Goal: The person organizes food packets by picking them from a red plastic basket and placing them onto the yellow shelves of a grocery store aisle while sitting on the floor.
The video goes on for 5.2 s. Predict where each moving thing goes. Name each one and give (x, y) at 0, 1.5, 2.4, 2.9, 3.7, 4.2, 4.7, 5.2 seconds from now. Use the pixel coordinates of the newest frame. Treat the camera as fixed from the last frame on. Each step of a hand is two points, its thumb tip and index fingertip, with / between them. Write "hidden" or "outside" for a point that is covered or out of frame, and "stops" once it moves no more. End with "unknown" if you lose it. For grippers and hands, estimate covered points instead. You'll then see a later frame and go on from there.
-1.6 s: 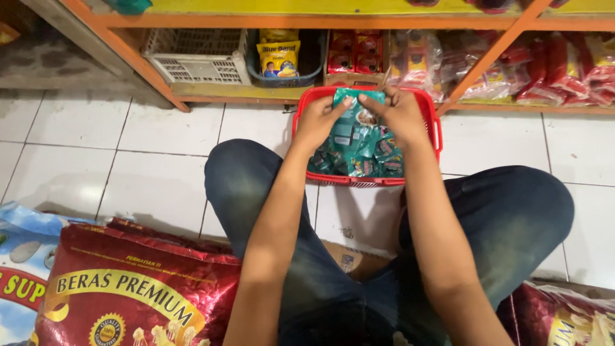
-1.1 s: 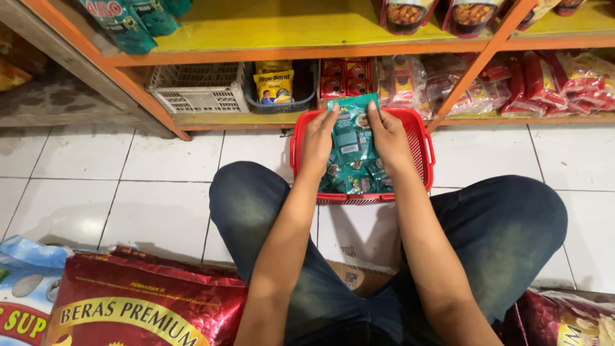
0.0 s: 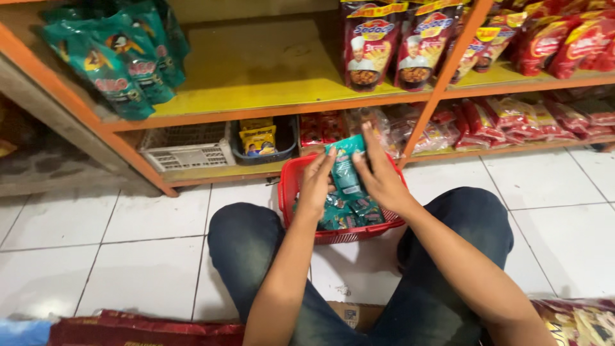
small teal Bango pouch: (346, 165) (372, 144) (348, 164) (339, 96) (316, 61) (312, 71) stops
left hand: (332, 150)/(342, 152) (351, 155)/(345, 139) (341, 153)/(341, 151) (317, 95)/(315, 94) (308, 105)/(301, 85) (308, 114)/(300, 102) (308, 204)/(304, 188) (301, 213)/(298, 192)
right hand: (354, 156)/(362, 119) (365, 156)/(360, 153) (360, 156)/(358, 162) (353, 102)/(350, 109) (324, 91)/(332, 75) (333, 115)/(333, 110) (337, 226)/(338, 202) (321, 226)/(310, 198)

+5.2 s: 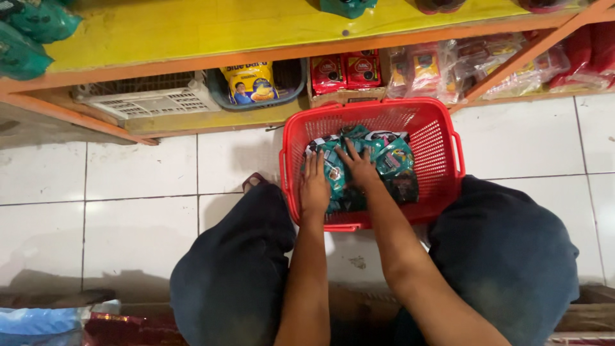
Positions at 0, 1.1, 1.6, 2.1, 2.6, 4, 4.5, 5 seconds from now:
small teal Bango pouch: hidden hidden hidden (461, 260) (454, 199) (502, 100) (442, 117) (413, 64)
small teal Bango pouch: hidden hidden hidden (382, 155) (374, 109) (368, 160) hidden hidden
left hand: (324, 179)/(320, 151) (322, 179)/(316, 155) (345, 170)/(339, 118) (392, 157)/(383, 127) (373, 93)/(371, 77) (371, 91)/(373, 96) (366, 80)/(376, 57) (365, 94)/(353, 29)
right hand: (349, 184)/(336, 148) (349, 164)/(341, 154) (376, 152)/(369, 149) (412, 146)/(401, 133) (438, 84)/(425, 61) (496, 63)/(496, 15) (454, 71)/(438, 68) (427, 69)/(424, 66)

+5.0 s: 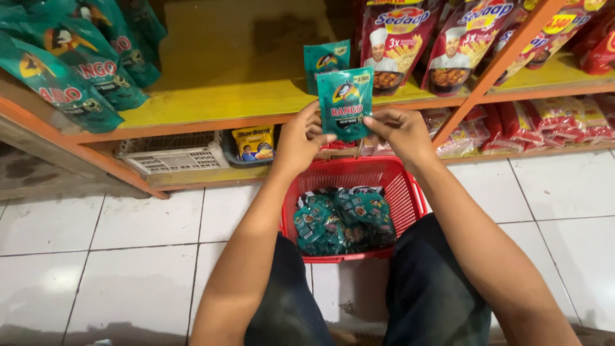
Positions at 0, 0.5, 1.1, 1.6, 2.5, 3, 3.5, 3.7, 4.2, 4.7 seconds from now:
small teal Bango pouch: (345, 104) (321, 67) (325, 56) (334, 75) stops
small teal Bango pouch: hidden hidden hidden hidden hidden (341, 194) (370, 169) (369, 162) (366, 170) (364, 165)
left hand: (332, 137)/(323, 101) (308, 87)/(303, 84) (322, 91)/(308, 77) (327, 100)/(305, 77) (322, 223)/(313, 202) (345, 203)/(337, 182) (370, 164)/(367, 153) (363, 148)/(366, 144) (356, 143)/(358, 141) (354, 141)/(355, 138)
right hand: (367, 122)/(366, 122) (342, 91)/(343, 90) (337, 96)/(353, 72) (350, 104)/(360, 79) (353, 222)/(348, 211) (346, 193)/(343, 185) (373, 154)/(374, 147) (377, 145)/(378, 137) (367, 161)/(366, 149) (371, 166)/(375, 163)

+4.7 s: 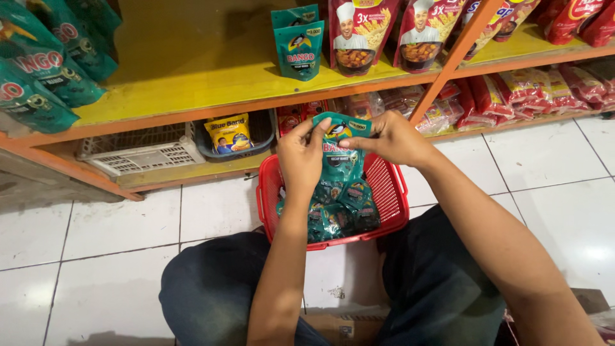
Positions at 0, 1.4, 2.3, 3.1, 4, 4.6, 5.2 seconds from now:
small teal Bango pouch: (340, 147) (317, 74) (300, 30) (297, 41) stops
small teal Bango pouch: hidden hidden hidden hidden hidden (315, 135) (336, 124)
left hand: (327, 122)/(328, 119) (302, 83)/(298, 84) (302, 79)/(279, 55) (296, 102)/(277, 68) (320, 201)/(310, 181) (303, 133)/(309, 124) (327, 99)/(330, 99)
right hand: (346, 147)/(351, 144) (337, 70)/(336, 82) (315, 74)/(328, 53) (325, 108)/(325, 101) (346, 199)/(340, 186) (329, 143)/(324, 136) (350, 111)/(350, 111)

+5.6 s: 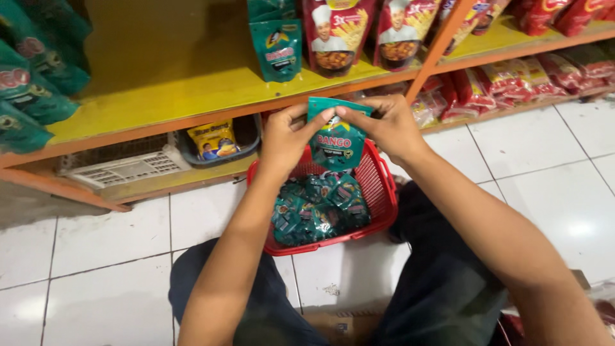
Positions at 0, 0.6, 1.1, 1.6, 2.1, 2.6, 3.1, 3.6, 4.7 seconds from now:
small teal Bango pouch: (337, 134) (322, 150) (309, 147) (283, 117) (273, 108) (282, 108) (282, 48) (283, 38) (287, 60)
left hand: (327, 116)/(329, 111) (314, 129)/(315, 125) (306, 127)/(304, 127) (280, 120)/(280, 112) (273, 113)/(267, 105) (277, 108)/(270, 104) (281, 75)/(266, 57) (281, 76)/(269, 58) (322, 211)/(318, 189)
right hand: (342, 114)/(337, 112) (327, 128)/(325, 129) (316, 133)/(320, 144) (315, 127)/(305, 111) (314, 135)/(306, 114) (315, 112)/(310, 112) (305, 74)/(319, 53) (299, 75)/(302, 60) (345, 208)/(340, 182)

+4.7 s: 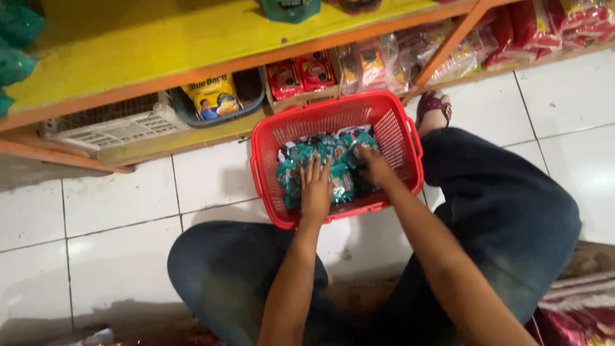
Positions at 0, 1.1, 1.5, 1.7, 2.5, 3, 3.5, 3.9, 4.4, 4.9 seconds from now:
small teal Bango pouch: hidden (331, 161) (331, 147) (308, 129) (311, 122) (309, 125) (315, 120) (311, 120) (307, 125) (313, 124)
left hand: (335, 178)/(329, 154) (301, 152)/(317, 139) (318, 149)/(311, 120) (294, 142)/(287, 120) (301, 138)/(289, 115) (300, 138)/(289, 116) (302, 132)/(294, 112) (297, 121)/(292, 110) (292, 125)/(287, 116) (297, 144)/(289, 128)
right hand: (359, 170)/(354, 141) (337, 148)/(335, 138) (341, 152)/(354, 110) (341, 134)/(370, 91) (344, 128)/(331, 133) (342, 128)/(333, 137) (349, 128)/(341, 139) (348, 136)/(340, 143) (340, 139)/(335, 146) (346, 128)/(344, 136)

